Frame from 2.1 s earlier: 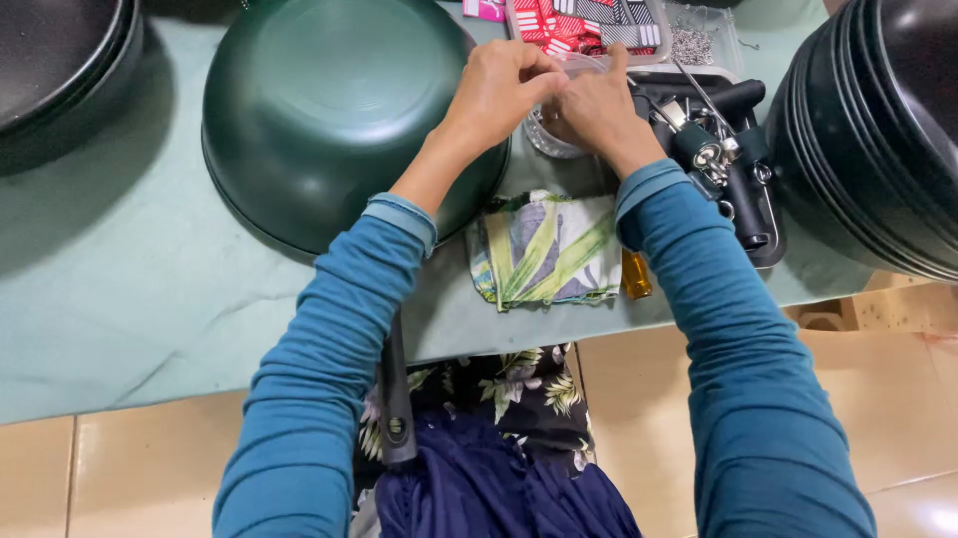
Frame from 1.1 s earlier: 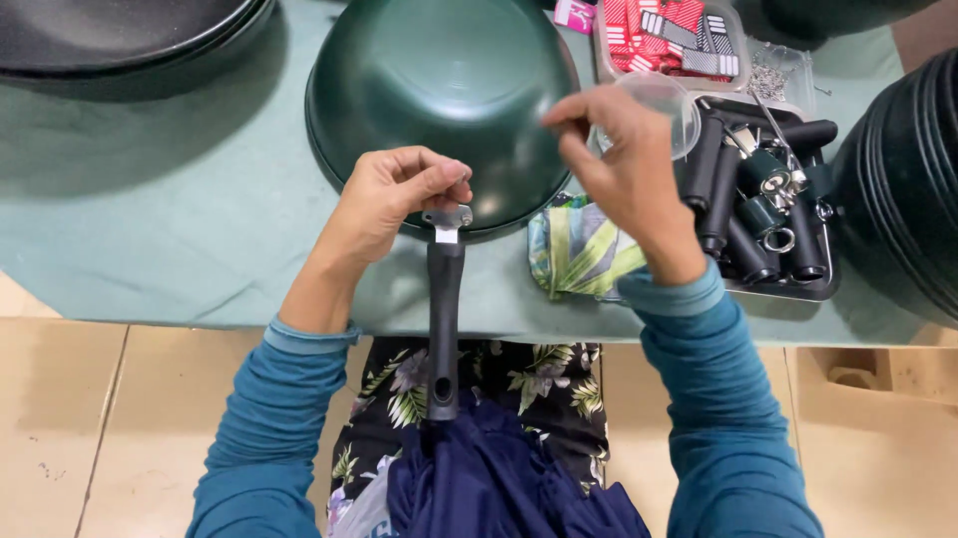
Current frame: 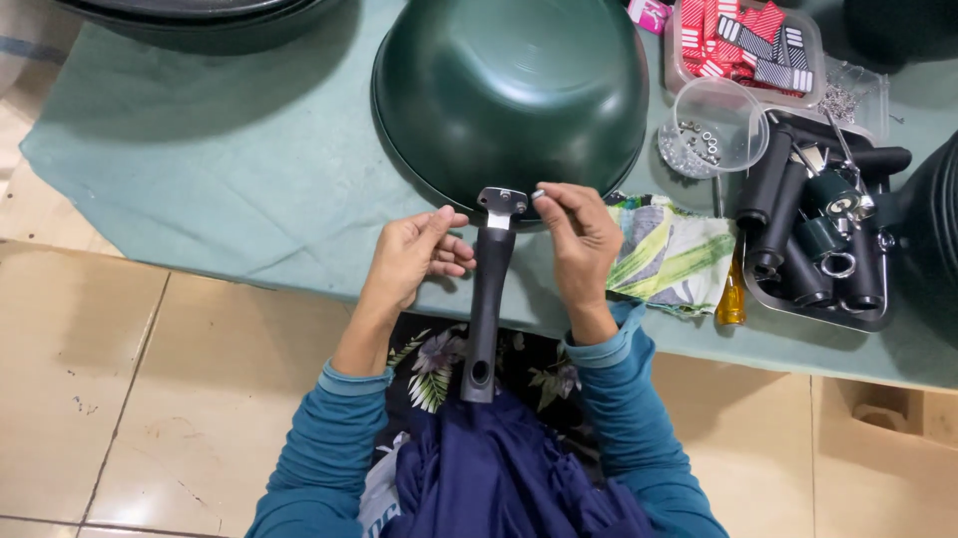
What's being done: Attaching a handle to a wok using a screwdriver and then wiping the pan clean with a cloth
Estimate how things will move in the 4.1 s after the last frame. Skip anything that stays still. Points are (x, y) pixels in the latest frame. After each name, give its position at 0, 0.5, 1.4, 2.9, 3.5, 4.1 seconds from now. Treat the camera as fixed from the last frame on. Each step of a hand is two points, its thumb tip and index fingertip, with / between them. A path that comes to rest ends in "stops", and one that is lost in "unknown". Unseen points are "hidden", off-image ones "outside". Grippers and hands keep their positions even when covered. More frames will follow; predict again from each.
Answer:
dark green wok with handle: (509, 90) (509, 89) (514, 73) stops
small silver screw: (537, 194) (561, 182) hidden hidden (509, 167) (501, 167)
left hand: (450, 208)/(466, 219) (465, 207)/(462, 202) (488, 162)/(487, 172) (497, 172)/(496, 169) (502, 168)/(498, 175) (489, 172)/(489, 175)
right hand: (541, 197)/(543, 188) (563, 184)/(569, 176) (535, 265)/(536, 262) (562, 233)/(573, 201) (572, 242)/(574, 212) (511, 226)/(505, 194)

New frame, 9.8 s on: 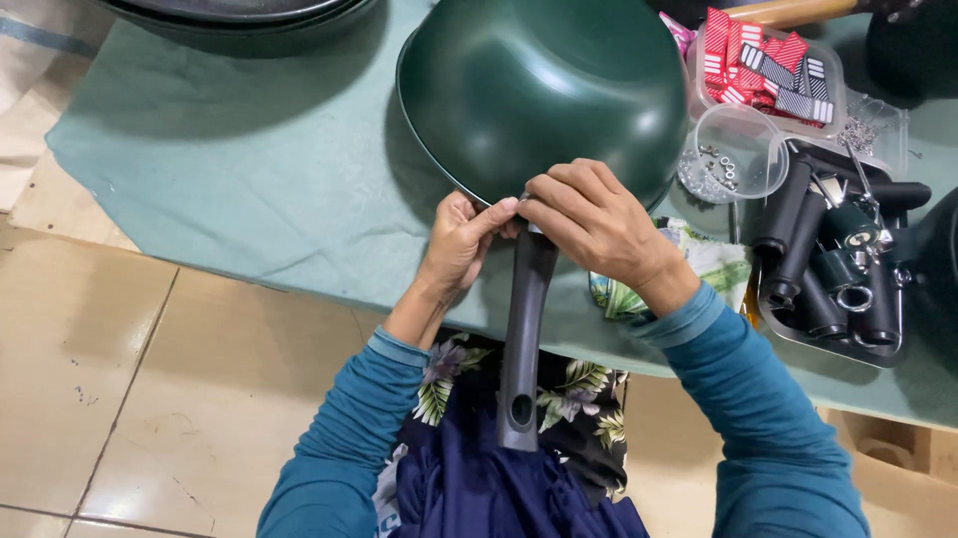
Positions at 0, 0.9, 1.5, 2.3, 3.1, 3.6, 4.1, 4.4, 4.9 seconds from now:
small silver nut: hidden hidden (528, 202) (526, 201) (528, 200) (524, 199) (521, 199) (519, 198) (505, 196)
left hand: (515, 203)/(511, 198) (516, 202)/(510, 196) (516, 203)/(512, 199) (516, 202)/(510, 192) (518, 201)/(511, 192) (516, 201)/(510, 193) (516, 201)/(508, 190) (512, 197)/(503, 185) (496, 196)/(477, 174)
right hand: (529, 212)/(523, 206) (518, 203)/(527, 202) (515, 211)/(541, 199) (574, 189)/(539, 201) (571, 193)/(557, 229) (536, 192)/(528, 201) (525, 188)/(540, 207) (531, 199)/(540, 198) (612, 232)/(606, 227)

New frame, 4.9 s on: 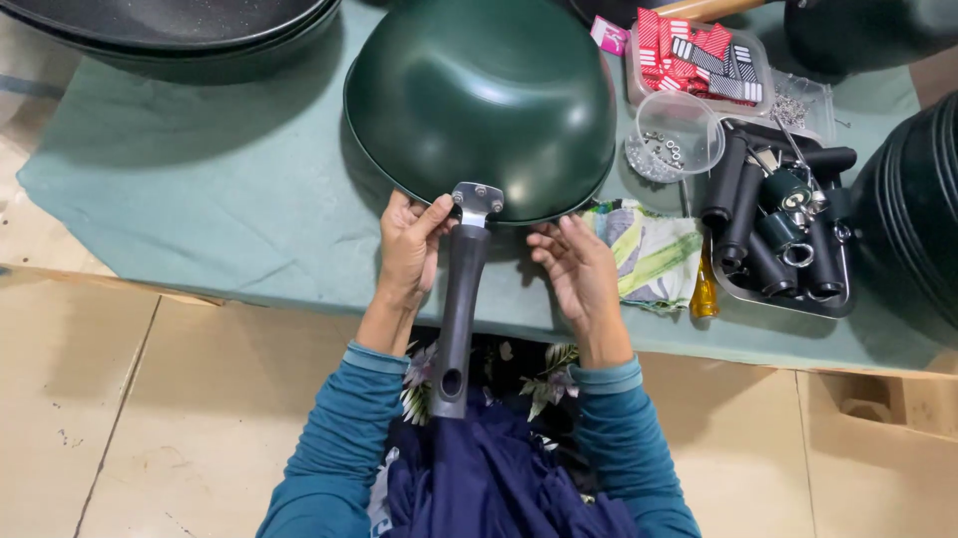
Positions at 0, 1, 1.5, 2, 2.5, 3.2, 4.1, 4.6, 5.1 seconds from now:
dark green wok with handle: (481, 102) (478, 185) (493, 247) (517, 220) (522, 94) (502, 108) (511, 110) stops
yellow-handled screwdriver: (700, 269) (700, 269) (700, 269) (700, 269) (700, 269) (700, 269) (698, 270) (696, 276) (761, 395)
left hand: (450, 196)/(430, 178) (328, 209)/(303, 168) (333, 220)/(303, 173) (348, 206)/(345, 212) (366, 175)/(369, 200) (377, 172)/(387, 183) (626, 298)/(639, 284) (696, 300)/(707, 277) (689, 311)/(707, 291)
right hand: (563, 221)/(558, 217) (469, 324)/(449, 315) (543, 297)/(533, 291) (635, 236)/(634, 240) (660, 188)/(668, 175) (645, 164)/(670, 126) (725, 283)/(724, 266) (696, 300)/(710, 281) (837, 470)/(844, 450)

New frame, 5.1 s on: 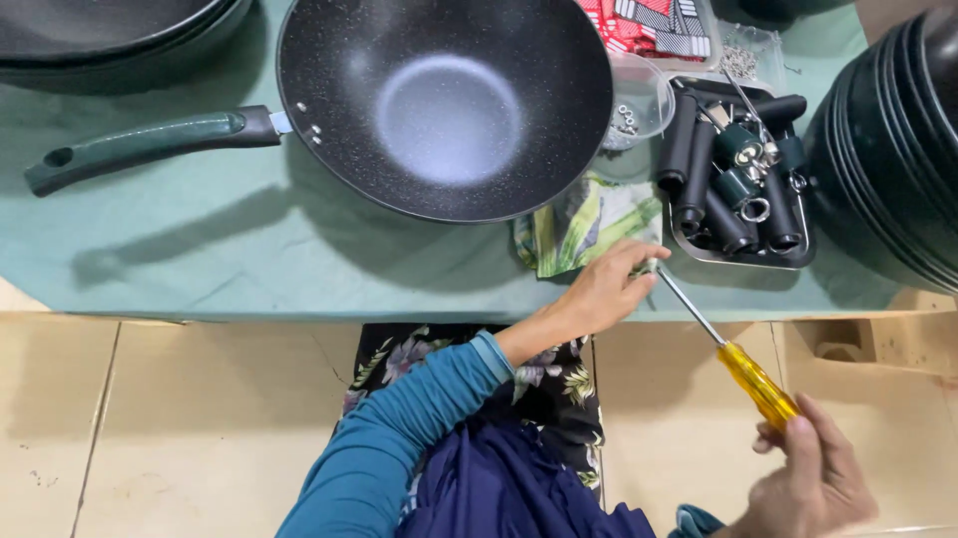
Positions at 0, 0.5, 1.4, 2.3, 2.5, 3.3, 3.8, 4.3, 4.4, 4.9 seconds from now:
dark green wok with handle: (445, 90) (445, 90) (456, 108) (465, 106) stops
yellow-handled screwdriver: (728, 353) (640, 221) (451, 64) (408, 65) (409, 63) (405, 56) stops
left hand: (650, 277)/(667, 256) (456, 249)/(478, 239) (336, 171)/(327, 109) (303, 107)/(292, 79) (309, 106)/(294, 86) (306, 92)/(292, 82) (307, 98)/(291, 82) stops
right hand: (801, 418)/(807, 398) (735, 263)/(723, 240) (538, 44)/(527, 37) (484, 42)/(473, 40) (488, 43)/(476, 39) (491, 45)/(486, 10) (491, 26)/(483, 24) (496, 33)/(490, 21) (493, 32)/(488, 8) (496, 31)/(492, 18)

